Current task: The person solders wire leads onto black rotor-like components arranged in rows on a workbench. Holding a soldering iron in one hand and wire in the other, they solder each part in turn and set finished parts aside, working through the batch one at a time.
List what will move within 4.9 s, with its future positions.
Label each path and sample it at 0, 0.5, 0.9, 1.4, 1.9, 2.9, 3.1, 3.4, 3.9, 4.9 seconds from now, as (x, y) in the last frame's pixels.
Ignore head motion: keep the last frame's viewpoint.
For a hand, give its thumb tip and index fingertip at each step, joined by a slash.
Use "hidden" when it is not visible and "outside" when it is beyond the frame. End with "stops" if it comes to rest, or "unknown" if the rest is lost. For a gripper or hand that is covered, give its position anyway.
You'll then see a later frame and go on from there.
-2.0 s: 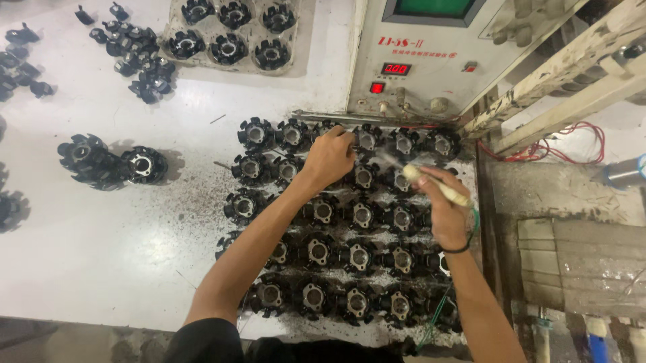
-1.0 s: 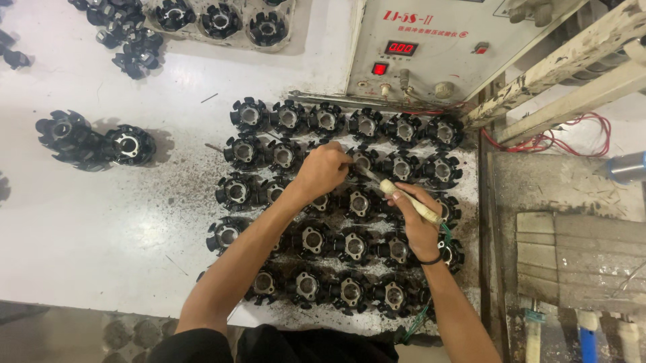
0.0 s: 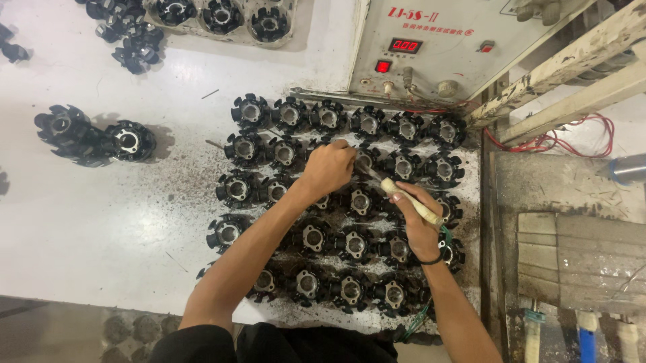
cream-handled soldering iron: (404, 196) (407, 248) (402, 248) (401, 247) (401, 248) (524, 349) outside outside (552, 339) (552, 339)
blue-handled soldering iron: (586, 336) (586, 336) (586, 336) (586, 336) (586, 336) (586, 336) (586, 336) (586, 336) (582, 359) (427, 291)
short piece of solder wire: (355, 158) (353, 197) (355, 200) (353, 202) (353, 202) (384, 297) (392, 324) (379, 305) (387, 333) (407, 311)
left hand: (349, 161)/(349, 159) (341, 199)/(346, 194) (345, 207)/(348, 200) (343, 205)/(352, 202) (345, 206)/(347, 204) (361, 251)/(368, 243) (394, 325)/(397, 321) (379, 311)/(380, 304) (383, 333)/(392, 329) (388, 310)/(408, 303)
right hand: (396, 196)/(396, 185) (404, 246)/(404, 233) (400, 247)/(400, 234) (400, 245)/(399, 234) (399, 247)/(400, 235) (530, 344)/(531, 337) outside outside (566, 360)/outside (449, 318)/(428, 269)

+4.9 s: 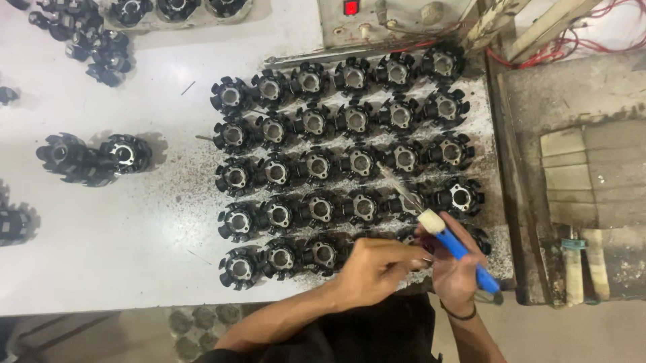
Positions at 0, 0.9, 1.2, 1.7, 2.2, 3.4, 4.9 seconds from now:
blue-handled soldering iron: (446, 238) (436, 268) (438, 260) (437, 262) (438, 263) (444, 322) (500, 320)
short piece of solder wire: (426, 262) (353, 217) (354, 216) (351, 213) (352, 212) (350, 264) (350, 258)
left hand: (406, 265)/(426, 254) (346, 222)/(350, 216) (343, 228)/(353, 218) (349, 226)/(353, 215) (347, 223)/(352, 213) (347, 284)/(354, 265) (340, 264)/(346, 250)
right hand: (474, 261)/(446, 216) (420, 260)/(419, 246) (423, 254)/(418, 241) (426, 256)/(421, 242) (425, 258)/(420, 243) (423, 312)/(421, 299) (488, 312)/(482, 298)

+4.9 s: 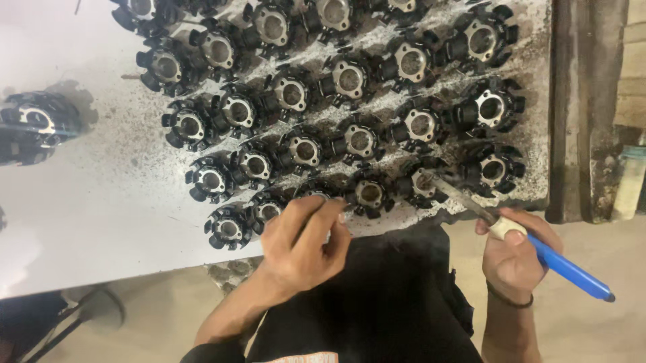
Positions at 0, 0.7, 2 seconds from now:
blue-handled soldering iron: (529, 243) (511, 249) (518, 253)
short piece of solder wire: (346, 206) (406, 190) (404, 188)
left hand: (335, 213)/(339, 199) (399, 209)/(402, 191) (393, 209)/(408, 187)
right hand: (514, 233)/(507, 216) (484, 238)/(477, 223) (497, 241)/(489, 224)

